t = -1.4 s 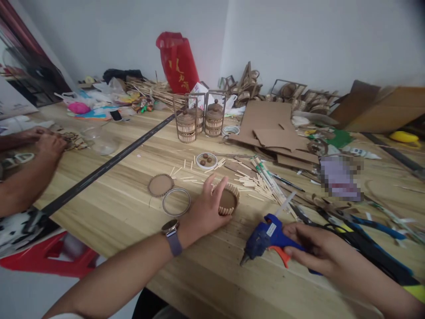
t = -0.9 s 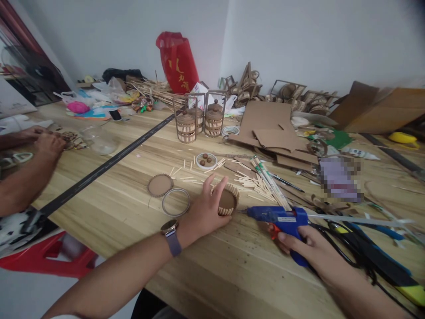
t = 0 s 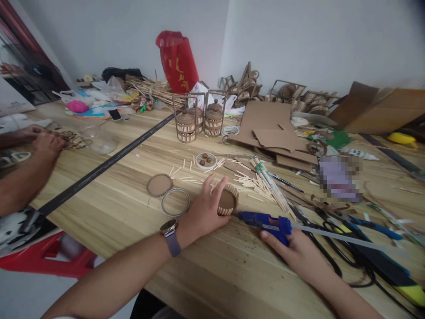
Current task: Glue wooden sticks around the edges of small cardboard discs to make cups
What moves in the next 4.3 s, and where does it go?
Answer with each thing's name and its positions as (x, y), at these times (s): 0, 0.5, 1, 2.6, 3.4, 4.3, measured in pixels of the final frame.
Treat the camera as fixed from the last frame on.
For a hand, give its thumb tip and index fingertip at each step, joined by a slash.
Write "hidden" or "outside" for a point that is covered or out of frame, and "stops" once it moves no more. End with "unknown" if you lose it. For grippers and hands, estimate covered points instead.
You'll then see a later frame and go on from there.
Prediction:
blue hot glue gun: (269, 224) (269, 225) (269, 225) (269, 237) stops
right hand: (259, 230)/(254, 229) (259, 230)/(253, 226) (259, 229)/(252, 223) (280, 214)/(287, 221) (256, 197)/(256, 202) (233, 208)/(233, 212)

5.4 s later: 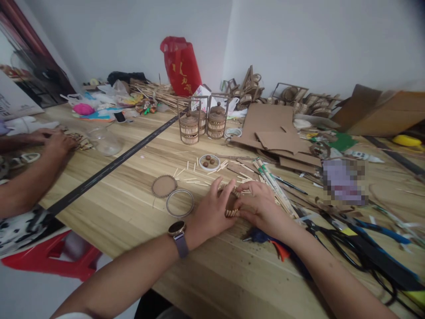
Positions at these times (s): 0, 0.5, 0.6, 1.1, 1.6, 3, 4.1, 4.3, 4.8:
blue hot glue gun: (274, 241) (274, 241) (275, 237) (280, 225) (287, 230) (276, 233) stops

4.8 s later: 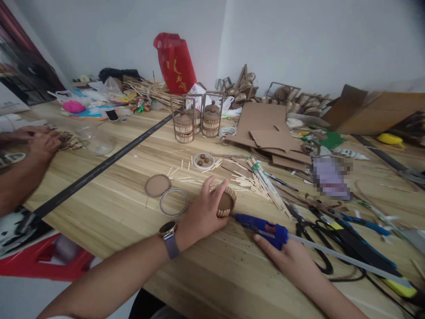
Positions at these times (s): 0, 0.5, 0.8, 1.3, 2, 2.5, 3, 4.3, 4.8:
blue hot glue gun: (266, 229) (265, 229) (269, 225) (268, 240) stops
short wooden stick: hidden hidden hidden hidden (241, 186) (235, 206) hidden hidden hidden
right hand: (255, 234)/(251, 234) (254, 234)/(250, 233) (256, 230)/(252, 226) (268, 235)/(284, 256) (250, 196)/(242, 191) (239, 203)/(237, 208) (229, 209)/(228, 211) (229, 208)/(228, 210) (244, 209)/(244, 202)

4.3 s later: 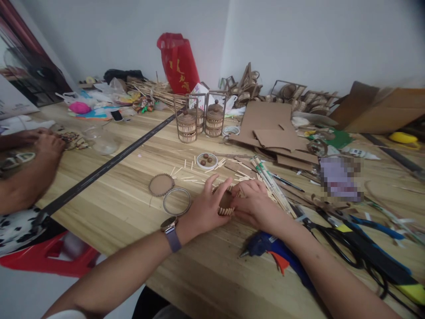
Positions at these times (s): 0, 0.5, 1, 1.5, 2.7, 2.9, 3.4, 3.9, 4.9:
blue hot glue gun: (273, 245) (273, 245) (275, 243) (287, 220) (269, 225) stops
right hand: (233, 208)/(232, 210) (248, 209)/(249, 202) (283, 259)/(285, 252) (297, 233)/(299, 232) (257, 231)/(252, 230) (257, 231)/(251, 229) (256, 231)/(252, 231) (256, 231)/(254, 235) (256, 230)/(252, 228)

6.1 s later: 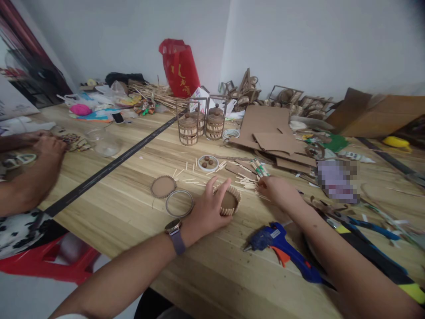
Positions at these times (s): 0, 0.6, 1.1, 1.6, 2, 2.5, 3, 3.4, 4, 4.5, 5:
blue hot glue gun: (276, 238) (276, 238) (276, 238) (276, 238) (276, 238) (276, 238) (276, 240) (273, 238) (286, 217) (274, 228) (268, 227)
short wooden stick: (256, 185) (241, 205) hidden hidden hidden hidden hidden hidden hidden hidden hidden
right hand: (260, 186)/(259, 191) (246, 205)/(245, 207) (237, 209)/(234, 211) (235, 209)/(232, 211) (235, 210)/(232, 212) (242, 204)/(239, 198) (284, 257)/(285, 252) (278, 248)/(283, 251) (283, 229)/(281, 226) (261, 234)/(257, 231) (257, 232)/(253, 231)

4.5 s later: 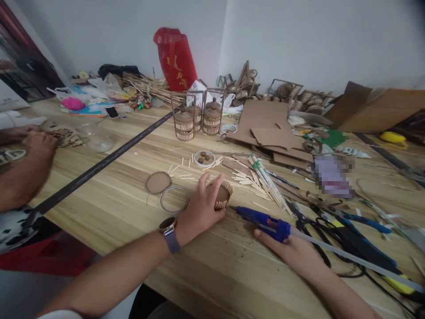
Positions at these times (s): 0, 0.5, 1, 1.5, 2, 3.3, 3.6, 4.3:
blue hot glue gun: (268, 223) (262, 222) (260, 222) (259, 222) (259, 222) (260, 222) (269, 219) hidden

